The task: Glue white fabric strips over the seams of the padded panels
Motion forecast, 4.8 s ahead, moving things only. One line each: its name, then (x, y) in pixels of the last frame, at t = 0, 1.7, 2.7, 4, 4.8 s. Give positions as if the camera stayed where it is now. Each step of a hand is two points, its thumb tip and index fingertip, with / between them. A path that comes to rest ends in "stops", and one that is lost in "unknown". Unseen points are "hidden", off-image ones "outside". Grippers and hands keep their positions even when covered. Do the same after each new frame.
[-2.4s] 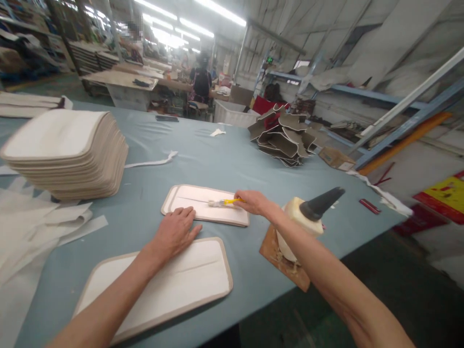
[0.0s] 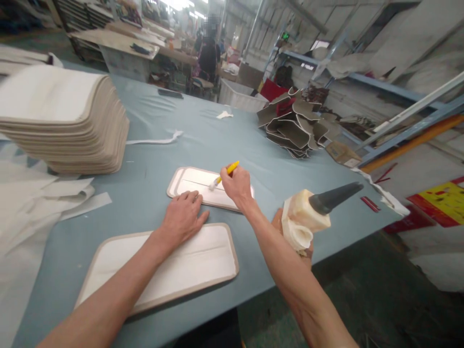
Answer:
yellow-handled glue brush: (224, 175) (269, 204) (259, 196) (236, 187) (236, 192)
white padded panel with beige trim: (212, 189) (219, 187) (219, 188) (135, 110) (159, 205)
left hand: (208, 211)/(204, 200) (209, 197)/(203, 193) (183, 180)/(178, 184) (85, 177)/(36, 96) (81, 260)/(98, 212)
right hand: (226, 168)/(224, 178) (283, 196)/(275, 202) (272, 190)/(266, 195) (248, 181)/(244, 187) (236, 206)/(228, 211)

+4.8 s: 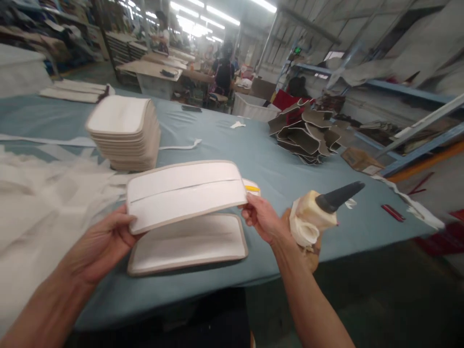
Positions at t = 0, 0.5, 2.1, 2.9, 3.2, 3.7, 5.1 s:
white padded panel with beige trim: (188, 191) (198, 237) (185, 247) (195, 246) stops
white fabric strip: hidden hidden hidden hidden hidden (45, 235) (174, 311)
left hand: (144, 218)/(149, 192) (132, 255)/(142, 240) (125, 265)/(138, 254) (153, 278)/(156, 256) (142, 283)/(148, 256) (127, 284)/(139, 259) (166, 271)/(183, 266)
right hand: (246, 192)/(240, 199) (244, 240)/(251, 256) unknown

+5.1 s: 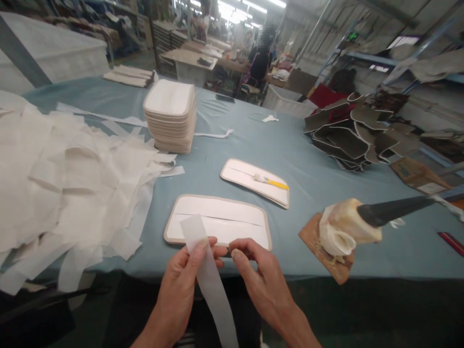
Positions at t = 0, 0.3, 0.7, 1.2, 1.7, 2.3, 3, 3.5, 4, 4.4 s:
white fabric strip: (210, 277) (205, 258) (213, 238) (214, 234) (208, 231) (211, 231) (212, 229) (205, 223) (214, 218) (224, 216)
left hand: (206, 240)/(214, 242) (214, 251)/(220, 270) (200, 255)/(204, 245) (179, 240)/(182, 232) (177, 239)/(180, 232) (175, 238)/(178, 232) (180, 233)/(181, 215) (186, 241)/(181, 216) (187, 244)/(184, 213) (190, 243)/(188, 210)
right hand: (229, 251)/(225, 256) (203, 243)/(200, 251) (198, 215)/(199, 226) (185, 213)/(191, 218) (184, 210)/(189, 217) (186, 210)/(191, 217) (186, 208)/(190, 217) (195, 212)/(200, 215) (236, 210)/(236, 216) (254, 213)/(258, 220)

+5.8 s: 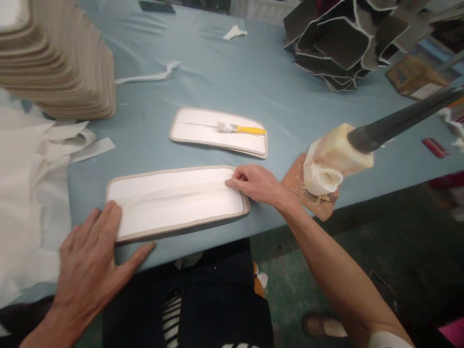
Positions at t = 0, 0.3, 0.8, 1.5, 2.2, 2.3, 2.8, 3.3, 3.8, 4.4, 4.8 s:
left hand: (145, 240)/(121, 205) (145, 241)/(119, 206) (144, 239)/(118, 206) (140, 242)/(119, 209) (141, 228)/(111, 201) (141, 228)/(108, 201) (164, 228)/(153, 202) (161, 231)/(149, 204) (152, 232)/(149, 207) (142, 213)/(135, 186) (198, 146)/(197, 139)
right hand: (229, 182)/(236, 187) (230, 184)/(238, 189) (240, 179)/(241, 177) (193, 228)/(204, 189) unknown

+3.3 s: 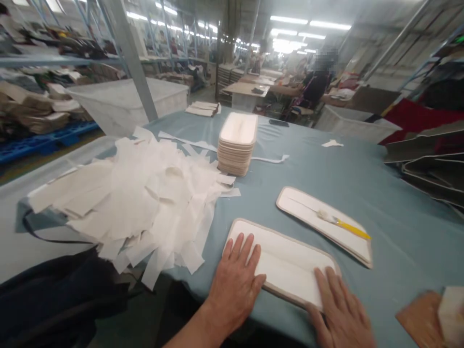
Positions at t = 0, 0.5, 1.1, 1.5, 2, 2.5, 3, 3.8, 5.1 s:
yellow-handled glue brush: (343, 225) (343, 225) (343, 225) (340, 217) (344, 218) (352, 204) (324, 193) (380, 220) (323, 187)
left hand: (264, 276)/(263, 246) (256, 272)/(263, 249) (256, 250)/(260, 228) (308, 219)/(303, 211) (308, 222)/(303, 212) (307, 224)/(303, 214) (307, 223)/(302, 215) (310, 225)/(302, 211) (310, 227)/(304, 213)
right hand: (312, 304)/(323, 274) (344, 270)/(354, 252) (362, 230)/(362, 216) (361, 228)/(356, 223) (363, 232)/(356, 229) (363, 206)/(354, 206) (330, 188)/(321, 191) (384, 217)/(376, 221) (326, 182)/(319, 193)

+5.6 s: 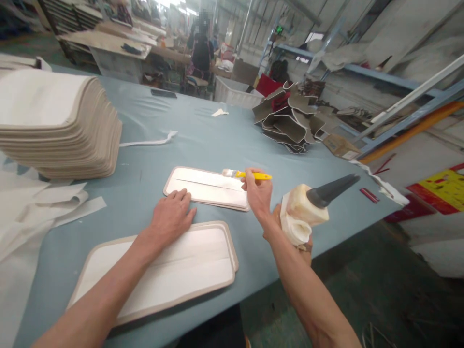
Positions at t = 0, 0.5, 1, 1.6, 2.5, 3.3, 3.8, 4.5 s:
yellow-handled glue brush: (247, 175) (259, 196) (268, 203) (233, 187) (235, 194) stops
white padded panel with beige trim: (207, 188) (213, 186) (209, 168) (204, 143) (161, 236) (168, 271) (143, 291) (123, 291)
right hand: (250, 170)/(246, 173) (260, 194)/(253, 190) (279, 206)/(265, 198) (245, 183)/(241, 186) (224, 241)/(228, 236) (221, 263)/(233, 245) unknown

